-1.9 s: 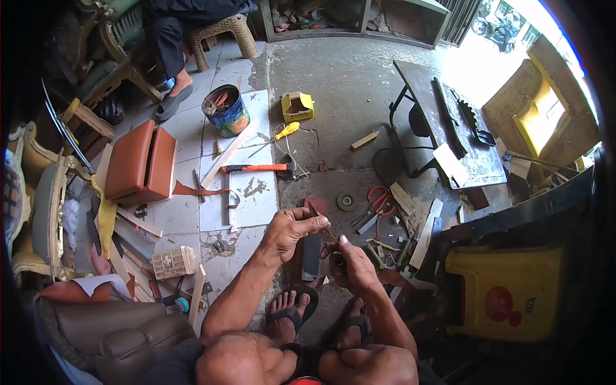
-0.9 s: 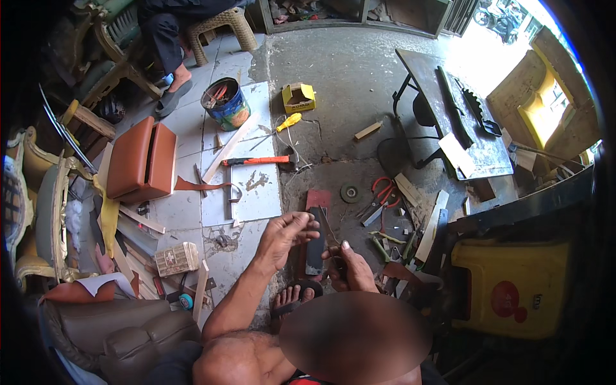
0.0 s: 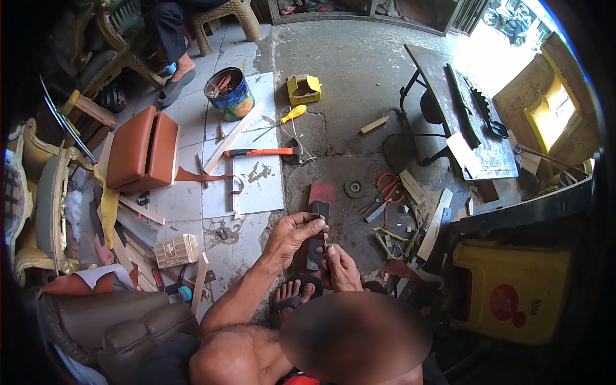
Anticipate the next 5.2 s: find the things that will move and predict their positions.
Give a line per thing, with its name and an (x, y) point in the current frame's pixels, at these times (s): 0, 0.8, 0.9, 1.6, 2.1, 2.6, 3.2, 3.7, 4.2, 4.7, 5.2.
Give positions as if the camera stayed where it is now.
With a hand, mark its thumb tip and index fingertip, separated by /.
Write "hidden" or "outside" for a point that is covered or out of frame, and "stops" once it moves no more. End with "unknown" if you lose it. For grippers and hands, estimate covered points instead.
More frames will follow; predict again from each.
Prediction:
left hand: (320, 222)/(322, 220) (318, 219)/(319, 219) (316, 218)/(319, 218) (309, 212)/(314, 216) (307, 209)/(312, 213) (302, 207)/(310, 213) (300, 207)/(308, 213) (297, 205)/(305, 213) (325, 239)/(324, 240) (312, 215)/(310, 220) (290, 205)/(293, 213)

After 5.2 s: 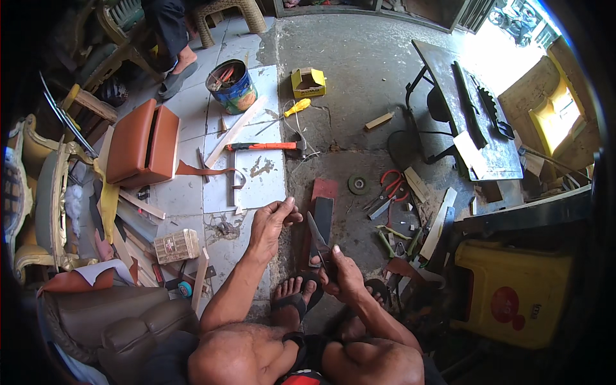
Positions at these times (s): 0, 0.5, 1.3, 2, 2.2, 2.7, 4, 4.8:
small steel knife: (321, 246) (321, 247) (324, 249) (326, 248) (326, 248) (336, 235) (338, 241) (333, 248)
left hand: (292, 201)/(296, 209) (321, 235)/(320, 235) (287, 214)/(290, 221) (293, 220)/(293, 226) (293, 220)/(294, 226) (299, 230)/(295, 234) (320, 256)/(320, 233) (320, 264)/(318, 240)
right hand: (338, 245)/(313, 261) (337, 244)/(313, 261) (340, 248)/(316, 264) (341, 246)/(317, 259) (340, 246)/(319, 259) (341, 251)/(338, 232) (343, 259)/(336, 240) (343, 265)/(334, 247)

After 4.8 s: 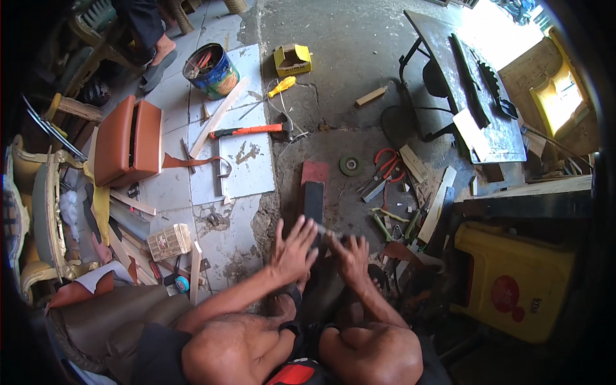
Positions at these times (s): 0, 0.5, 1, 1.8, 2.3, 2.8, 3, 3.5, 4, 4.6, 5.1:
small steel knife: (328, 233) (330, 215) (330, 204) (324, 250) (327, 250) (323, 244) (328, 195) (329, 192) (330, 191) (327, 236) (326, 244)
left hand: (315, 250)/(312, 225) (320, 232)/(316, 208) (319, 225)/(315, 201) (314, 265)/(310, 238) (314, 262)/(310, 236) (313, 258)/(308, 233) (316, 218)/(310, 193) (317, 219)/(311, 193) (319, 214)/(312, 189) (317, 253)/(312, 226) (316, 259)/(310, 232)
right hand: (339, 250)/(329, 232) (341, 236)/(332, 216) (340, 232)/(332, 209) (340, 259)/(327, 241) (336, 261)/(325, 246) (338, 254)/(325, 237) (339, 218)/(325, 199) (337, 216)/(326, 198) (339, 214)/(328, 195) (339, 248)/(327, 232) (338, 256)/(325, 239)

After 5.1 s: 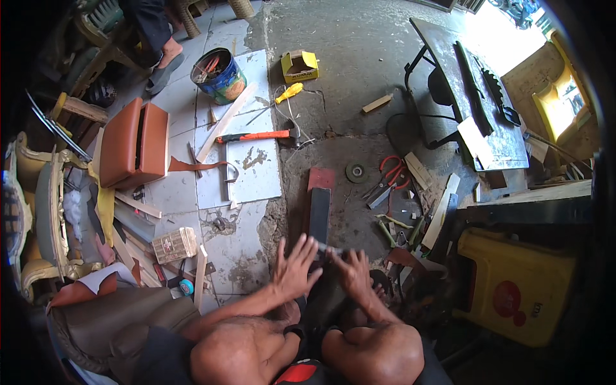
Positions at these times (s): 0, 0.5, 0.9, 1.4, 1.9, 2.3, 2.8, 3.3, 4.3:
small steel knife: (329, 249) (328, 255) (331, 238) (322, 246) (328, 248) (332, 253) (330, 253) (334, 243) (333, 201)
left hand: (320, 264)/(314, 238) (321, 268)/(313, 241) (320, 256)/(312, 228) (315, 261)/(306, 233) (319, 265)/(311, 237) (321, 269)/(316, 242) (323, 267)/(319, 239) (326, 266)/(322, 239) (328, 230)/(320, 201)
right hand: (341, 262)/(329, 245) (341, 262)/(328, 244) (339, 254)/(327, 235) (336, 255)/(322, 239) (339, 256)/(327, 239) (341, 263)/(331, 246) (343, 267)/(333, 247) (349, 262)/(337, 244) (345, 228)/(336, 207)

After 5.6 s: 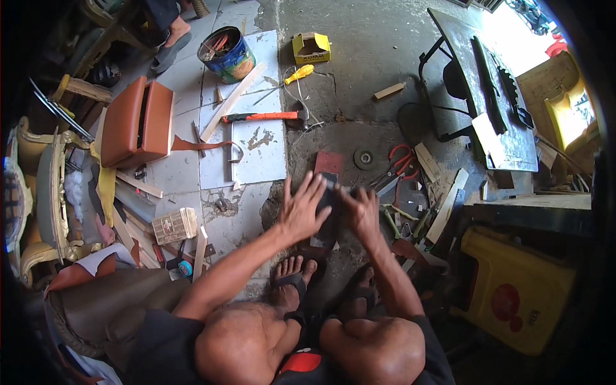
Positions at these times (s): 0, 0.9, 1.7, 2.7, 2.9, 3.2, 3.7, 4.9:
small steel knife: (339, 187) (338, 179) (336, 184) (332, 148) (372, 146) (369, 191) hidden (402, 202)
yellow foam scrap: (107, 184) (107, 184) (107, 184) (107, 184) (107, 184) (107, 184) (107, 184) (64, 155)
left hand: (328, 215)/(322, 187) (330, 207)/(322, 178) (326, 213)/(319, 184) (322, 158)/(312, 134) (308, 169)/(296, 144) (265, 209)/(256, 191) (137, 197)/(132, 202) (55, 154)/(50, 159)
right hand: (348, 212)/(337, 191) (344, 211)/(336, 191) (344, 211)/(334, 190) (346, 164)/(336, 146) (370, 162)/(371, 145) (366, 206)/(368, 193) (397, 216)/(403, 201) (396, 218)/(399, 203)

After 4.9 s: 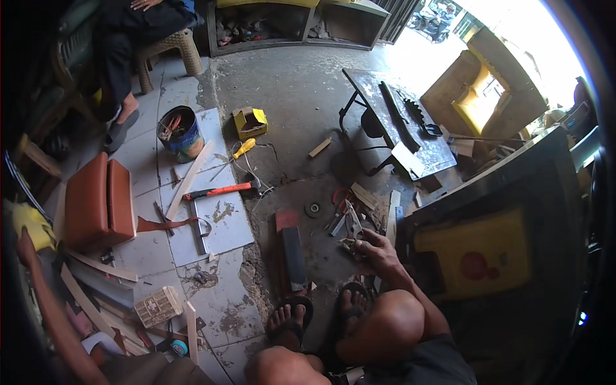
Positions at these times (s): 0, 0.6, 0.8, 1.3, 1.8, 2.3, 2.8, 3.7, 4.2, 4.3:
small steel knife: (357, 229) (300, 196) (294, 202) (289, 221) (313, 227) (295, 237) (327, 214) (312, 232) (326, 225) (319, 230)
yellow foam scrap: (34, 227) (245, 176) (277, 191) (266, 192) (260, 195) (264, 195) (256, 204) (268, 219) (238, 220) (216, 226)
right hand: (357, 242)/(354, 231) (311, 222)/(308, 195) (308, 223)/(300, 201) (308, 241)/(295, 221) (321, 228)/(312, 234) (303, 236)/(304, 250) (331, 224)/(326, 218) (317, 238)/(315, 233) (328, 236)/(318, 240) (321, 239)/(311, 244)

